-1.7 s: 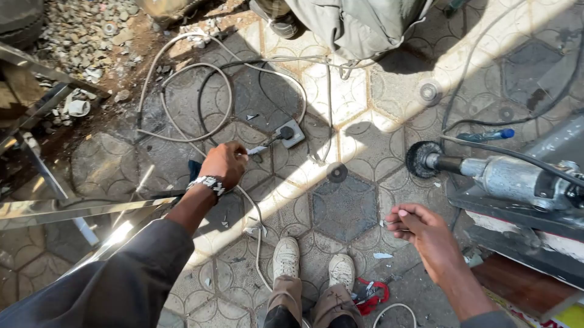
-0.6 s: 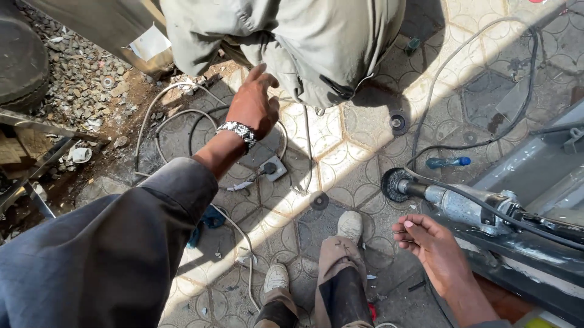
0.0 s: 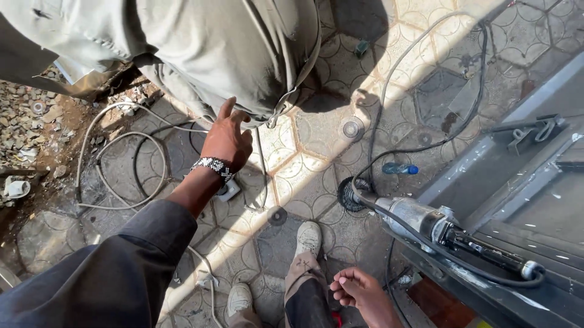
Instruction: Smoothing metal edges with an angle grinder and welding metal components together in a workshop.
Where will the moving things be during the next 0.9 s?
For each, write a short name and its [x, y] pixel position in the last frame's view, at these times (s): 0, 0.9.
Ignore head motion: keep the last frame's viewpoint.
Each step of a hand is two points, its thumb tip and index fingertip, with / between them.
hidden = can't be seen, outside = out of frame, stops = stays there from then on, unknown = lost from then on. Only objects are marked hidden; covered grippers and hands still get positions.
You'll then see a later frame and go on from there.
left hand: [245, 137]/[249, 121] [246, 75]/[251, 67]
right hand: [343, 275]/[334, 278] [370, 262]/[365, 262]

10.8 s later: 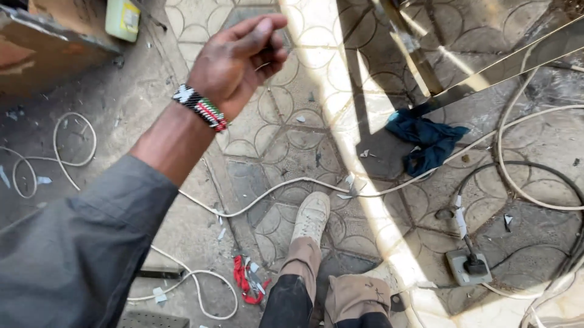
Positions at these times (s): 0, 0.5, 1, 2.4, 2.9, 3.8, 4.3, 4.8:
dark grey angle grinder: hidden hidden hidden [309, 163] [308, 186] [325, 180] [334, 190] [318, 192]
thick grey disc with orange centre: hidden hidden hidden [288, 145] [291, 149] [301, 144] [306, 152] [313, 153]
round metal lock nut: hidden hidden hidden [288, 145] [291, 149] [303, 143] [308, 147] [313, 152]
left hand: [269, 31]/[282, 26] [271, 144]/[276, 141] [290, 166]/[287, 165] [282, 166]/[277, 162] [307, 161]/[297, 155] [315, 161]/[309, 152] [327, 169]/[321, 159] [320, 171]/[313, 161]

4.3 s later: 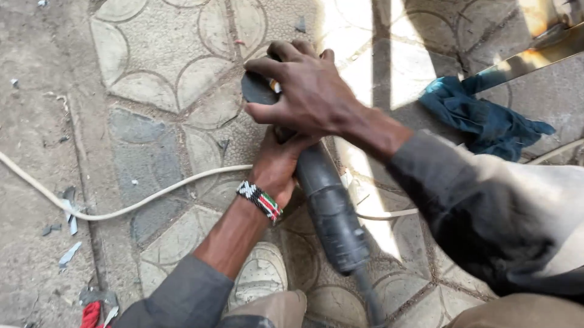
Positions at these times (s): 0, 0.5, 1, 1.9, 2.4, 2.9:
dark grey angle grinder: [321, 190] [284, 188] [294, 192] [302, 201] [296, 178] [306, 168]
thick grey disc with orange centre: [278, 84] [290, 97] [299, 100] [317, 108] [367, 102] [367, 102]
round metal lock nut: [280, 81] [291, 96] [301, 96] [320, 109] [346, 105] [366, 102]
left hand: [321, 135]/[305, 118] [300, 140]/[285, 121] [319, 144]/[296, 119] [327, 156]/[305, 131] [305, 130]/[300, 133] [319, 131]/[308, 120]
right hand: [251, 113]/[246, 70] [339, 72]/[298, 32] [342, 105]/[312, 78] [292, 143]/[322, 55] [348, 122]/[374, 73] outside

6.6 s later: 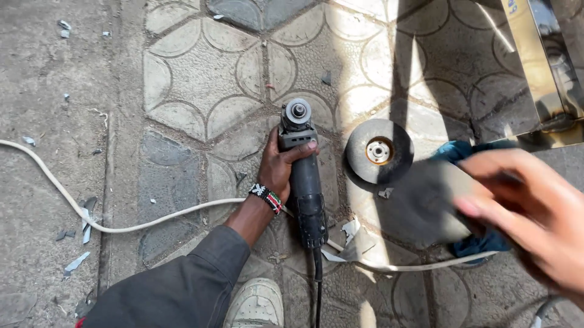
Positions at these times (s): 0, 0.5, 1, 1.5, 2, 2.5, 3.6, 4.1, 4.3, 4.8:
dark grey angle grinder: [306, 178] [299, 178] [300, 177] [300, 177] [297, 179] [300, 179] [298, 176] [308, 199] [306, 217] [259, 215]
small thin cutting disc: [431, 202] [292, 112] [294, 110] [295, 111] [290, 111] [293, 112] [295, 108] [281, 123] [275, 131] [198, 131]
round metal lock nut: [378, 151] [378, 151] [378, 151] [374, 150] [303, 111] [300, 110] [301, 105] hidden hidden hidden
left hand: [316, 146]/[299, 126] [314, 143]/[293, 119] [317, 143]/[294, 116] [318, 141]/[294, 116] [314, 138]/[290, 115] [315, 137]/[291, 115] [319, 137]/[294, 114] [319, 150]/[300, 126] [318, 168]/[297, 136] [265, 178]/[222, 128]
right hand: [436, 162]/[436, 154] [300, 115]/[309, 99] [381, 149]/[377, 135] [382, 151]/[375, 150] [302, 118]/[298, 119] [292, 114]/[287, 107] [318, 112]/[310, 105] [271, 163]/[252, 129] [248, 156]/[256, 131] [159, 151]/[156, 122]

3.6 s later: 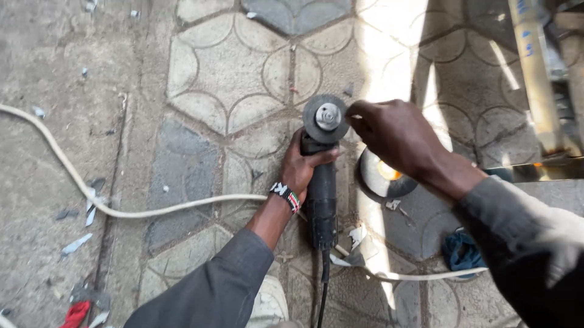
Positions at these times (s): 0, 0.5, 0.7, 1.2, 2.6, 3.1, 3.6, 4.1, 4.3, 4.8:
dark grey angle grinder: [321, 182] [330, 206] [329, 222] [300, 216] [244, 207] [226, 217] [219, 215] [231, 214] [232, 213] [237, 219]
small thin cutting disc: [327, 118] [320, 132] [315, 139] [264, 131] [197, 130] [169, 142] [179, 138] [203, 140] [204, 136] [215, 144]
round metal lock nut: [328, 116] hidden hidden hidden [191, 128] [163, 141] [178, 135] [201, 137] [204, 134] [215, 141]
left hand: [350, 149]/[322, 123] [350, 161]/[328, 136] [351, 178]/[327, 145] [313, 182]/[274, 130] [259, 185]/[245, 173] [241, 199]/[224, 185] [236, 197]/[208, 185] [248, 200]/[216, 182] [251, 203]/[219, 182] [255, 210]/[219, 183]
right hand: [353, 126]/[346, 118] [311, 168]/[297, 134] [294, 159]/[299, 136] [234, 146]/[236, 120] [270, 287]/[276, 253] [262, 292]/[271, 273] [283, 160]/[279, 158] [280, 161]/[283, 155] [282, 163]/[282, 161] [291, 152]/[291, 146]

